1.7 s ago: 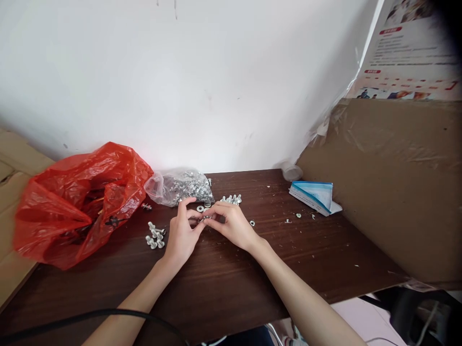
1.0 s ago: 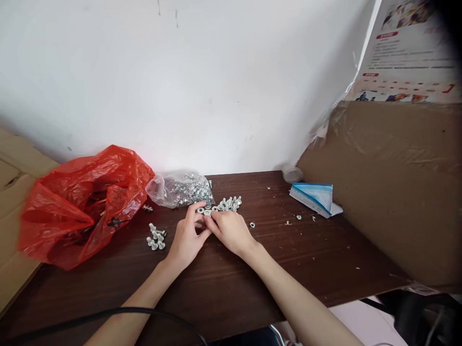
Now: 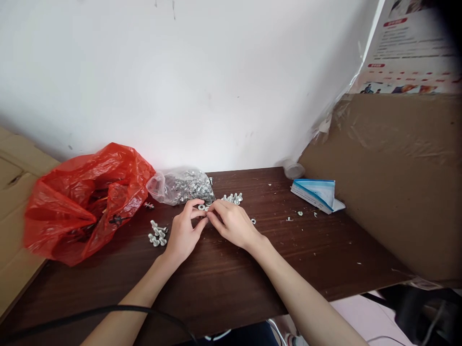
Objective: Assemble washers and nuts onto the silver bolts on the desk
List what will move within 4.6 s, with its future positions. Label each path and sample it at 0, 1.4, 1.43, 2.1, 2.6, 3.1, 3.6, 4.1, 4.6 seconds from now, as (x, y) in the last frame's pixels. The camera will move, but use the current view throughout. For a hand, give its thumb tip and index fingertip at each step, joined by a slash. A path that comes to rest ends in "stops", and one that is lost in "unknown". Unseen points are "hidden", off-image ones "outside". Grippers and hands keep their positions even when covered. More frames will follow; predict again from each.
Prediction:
left hand: (207, 217)/(204, 204) (208, 217)/(205, 205) (208, 217)/(205, 205) (209, 220)/(208, 208) (211, 219)/(213, 217) (211, 220)/(212, 222) (208, 215)/(211, 214) (213, 221)/(218, 223) (215, 220)/(215, 228)
right hand: (210, 213)/(210, 216) (206, 214)/(213, 218) (206, 214)/(213, 219) (208, 211)/(213, 220) (209, 208)/(214, 221) (209, 208)/(216, 223) (208, 208)/(215, 216) (210, 211)/(218, 225) (212, 212)/(219, 221)

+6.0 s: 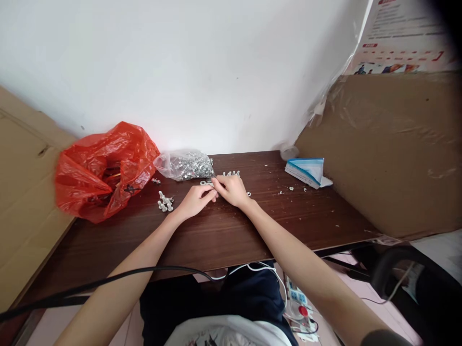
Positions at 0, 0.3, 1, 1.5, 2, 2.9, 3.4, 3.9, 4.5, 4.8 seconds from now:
silver bolt with washer and nut: (214, 186) (215, 188) (215, 189) (216, 189) (212, 191) (206, 188) (205, 186) stops
left hand: (217, 191)/(217, 200) (218, 193)/(216, 202) (218, 194)/(217, 202) (218, 195)/(217, 202) (216, 191)/(212, 202) (209, 189)/(210, 192) (207, 187)/(209, 187) (203, 189)/(207, 183) (202, 188)/(205, 177) (203, 187)/(203, 181)
right hand: (213, 179)/(220, 191) (213, 179)/(221, 191) (213, 180)/(221, 191) (213, 180)/(221, 192) (209, 185)/(218, 193) (208, 182)/(214, 194) (209, 185)/(210, 183) stops

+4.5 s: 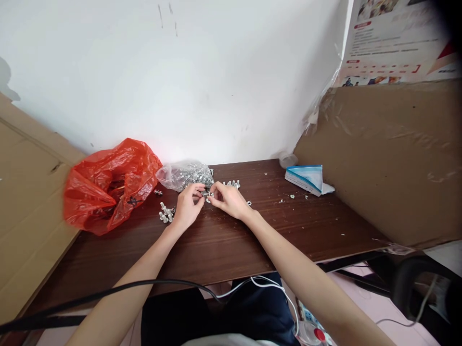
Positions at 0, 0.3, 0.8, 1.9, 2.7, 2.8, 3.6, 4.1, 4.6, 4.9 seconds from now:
left hand: (203, 198)/(206, 187) (204, 197)/(205, 191) (207, 196)/(205, 190) (208, 198)/(211, 193) (209, 202)/(211, 204) stops
right hand: (210, 198)/(212, 195) (210, 198)/(212, 195) (210, 196)/(211, 192) (210, 197)/(211, 195) (209, 199)/(210, 199) (209, 196)/(210, 198) (212, 189)/(217, 202) stops

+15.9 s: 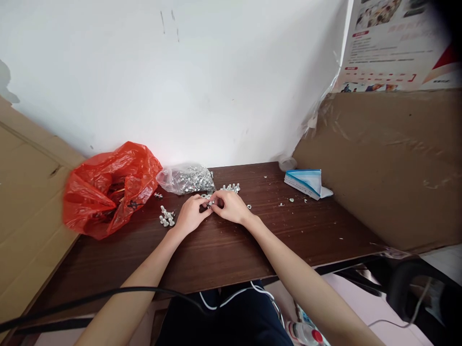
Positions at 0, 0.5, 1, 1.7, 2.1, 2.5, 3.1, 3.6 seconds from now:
right hand: (215, 206)/(212, 204) (212, 204)/(210, 203) (211, 194)/(215, 204) (212, 195)/(217, 208) (211, 197)/(217, 209) (211, 199)/(216, 210) (207, 204)/(211, 212) (210, 204)/(208, 205)

